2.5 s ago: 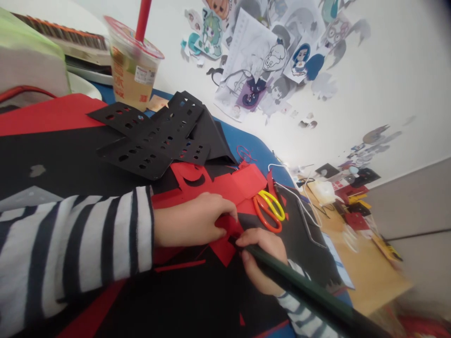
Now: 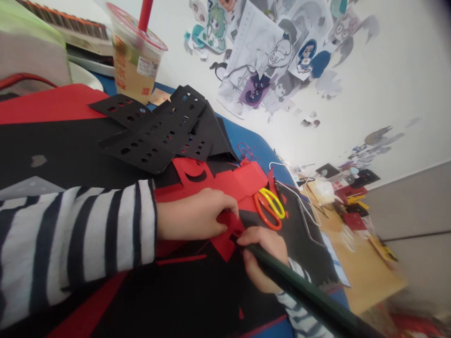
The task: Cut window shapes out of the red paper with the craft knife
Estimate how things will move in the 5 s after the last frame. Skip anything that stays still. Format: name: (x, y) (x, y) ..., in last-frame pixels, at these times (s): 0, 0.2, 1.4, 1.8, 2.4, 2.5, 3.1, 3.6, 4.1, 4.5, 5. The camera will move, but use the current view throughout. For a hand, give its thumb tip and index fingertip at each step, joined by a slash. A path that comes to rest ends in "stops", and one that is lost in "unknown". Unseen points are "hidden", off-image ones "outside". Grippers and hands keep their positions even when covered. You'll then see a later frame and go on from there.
dark green craft knife: (310, 295) (311, 296) (315, 292) (336, 280) (308, 239) (308, 239) (295, 250) (302, 247) (323, 265) (323, 284) (319, 292)
red paper cutout: (215, 184) (215, 184) (216, 184) (219, 182) (224, 179) (224, 178) (222, 181) (223, 179) (218, 186) stops
left hand: (220, 225)/(234, 227) (220, 225)/(234, 226) (220, 225)/(234, 226) (226, 219)/(233, 221) (232, 216)/(234, 217) (234, 215)/(233, 215) (228, 224)/(233, 215) (224, 225)/(229, 231) (224, 235)/(228, 236) (224, 234)/(230, 237) (224, 235)/(225, 235)
right hand: (249, 251)/(239, 249) (250, 253)/(239, 249) (255, 251)/(246, 250) (273, 227)/(271, 222) (256, 224)/(259, 208) (253, 227)/(260, 207) (239, 220)/(256, 205) (241, 224)/(253, 205) (257, 242)/(247, 246) (249, 251)/(241, 247) (249, 252)/(240, 251)

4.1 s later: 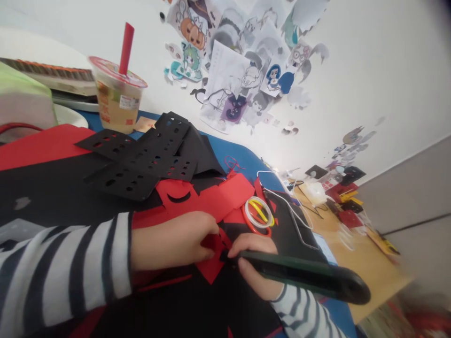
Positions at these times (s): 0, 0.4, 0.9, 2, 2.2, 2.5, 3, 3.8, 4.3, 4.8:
dark green craft knife: (300, 272) (303, 292) (298, 300) (287, 302) (278, 309) (280, 306) (282, 305) (287, 309) (294, 316) (274, 274)
right hand: (239, 257)/(230, 262) (236, 266)/(226, 264) (234, 268)/(223, 269) (234, 270)/(223, 269) (232, 274)/(220, 272) (233, 274)/(222, 272) (234, 273)/(221, 273) (233, 275)/(220, 273) (234, 272)/(224, 272) (228, 233)/(237, 219)

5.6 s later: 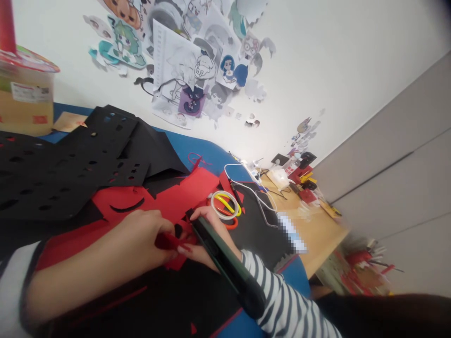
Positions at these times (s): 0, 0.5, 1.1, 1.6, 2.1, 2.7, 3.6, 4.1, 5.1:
dark green craft knife: (228, 265) (231, 255) (253, 254) (253, 268) (255, 270) (256, 281) (231, 304) (237, 291) (264, 268)
left hand: (171, 250)/(167, 256) (174, 244)/(171, 254) (170, 246)/(172, 252) (174, 248)/(179, 252) (180, 246)/(178, 251) (179, 246)/(176, 251) stops
right hand: (172, 256)/(192, 220) (178, 245)/(195, 217) (210, 223)/(209, 215) (198, 257)/(190, 256) (200, 259)/(191, 259) (200, 262)/(189, 263) (195, 270)/(183, 277) (197, 268)/(186, 274) (205, 244)/(204, 246)

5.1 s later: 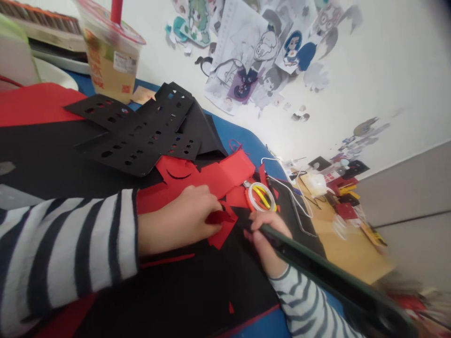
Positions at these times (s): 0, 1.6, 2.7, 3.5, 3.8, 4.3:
dark green craft knife: (324, 275) hidden (322, 246) (300, 257) (291, 247) (292, 258)
red paper cutout: (202, 180) (203, 179) (200, 177) (196, 223) (194, 228) (196, 233)
left hand: (218, 225)/(215, 228) (223, 222)/(214, 226) (200, 215)/(207, 216) (218, 218)/(220, 217) (216, 221)/(223, 221) (213, 222)/(227, 223)

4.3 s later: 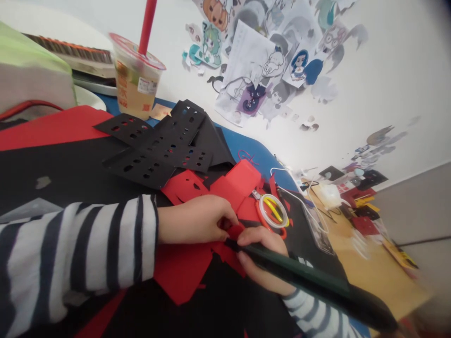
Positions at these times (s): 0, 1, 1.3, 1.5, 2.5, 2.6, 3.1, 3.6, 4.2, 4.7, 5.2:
dark green craft knife: (314, 282) (319, 289) (317, 288) (318, 291) (316, 287) (313, 279) (311, 278) (312, 279) (314, 280) (316, 289) (318, 290)

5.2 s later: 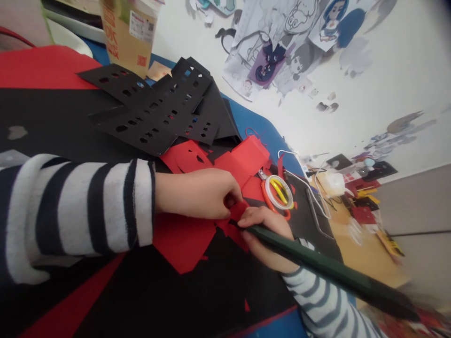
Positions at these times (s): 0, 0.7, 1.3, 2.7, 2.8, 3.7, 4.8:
dark green craft knife: (328, 269) (329, 266) (327, 276) (326, 258) (326, 258) (323, 249) (330, 249)
right hand: (246, 233)/(240, 229) (248, 233)/(242, 228) (250, 234)/(242, 230) (251, 233)/(246, 229) (251, 234)/(246, 230) (252, 234)/(245, 230) (256, 234)/(251, 231)

